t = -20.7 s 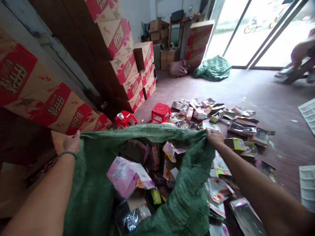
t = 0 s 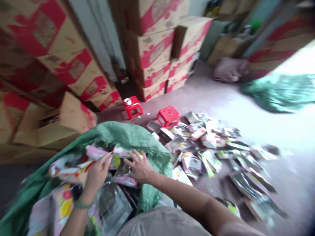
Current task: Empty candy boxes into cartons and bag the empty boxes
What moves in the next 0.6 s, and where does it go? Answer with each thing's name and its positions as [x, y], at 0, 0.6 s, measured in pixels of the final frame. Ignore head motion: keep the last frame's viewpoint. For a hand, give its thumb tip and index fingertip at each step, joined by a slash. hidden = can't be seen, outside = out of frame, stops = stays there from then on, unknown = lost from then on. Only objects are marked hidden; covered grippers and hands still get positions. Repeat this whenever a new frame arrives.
orange fruit-print candy box: [79, 170] [81, 193]
right hand: [126, 175]/[126, 158] outside/[187, 233]

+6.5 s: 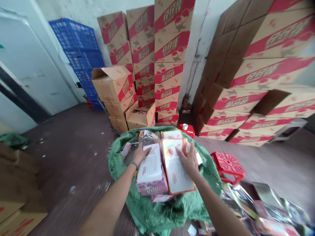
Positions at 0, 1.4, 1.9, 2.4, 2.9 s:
white and orange candy box: [177, 166] [161, 168] [156, 169] [159, 169] [168, 160]
pink and white candy box: [150, 169] [152, 191] [149, 192] [153, 184] [153, 167]
left hand: [153, 147]/[145, 142] [145, 166]/[141, 161] [146, 164]/[143, 165] [146, 160]/[143, 157] [164, 154]/[157, 146]
right hand: [177, 148]/[189, 141] [155, 161]/[157, 155] [152, 166]/[154, 161] [155, 163]/[158, 156] [169, 144]/[167, 137]

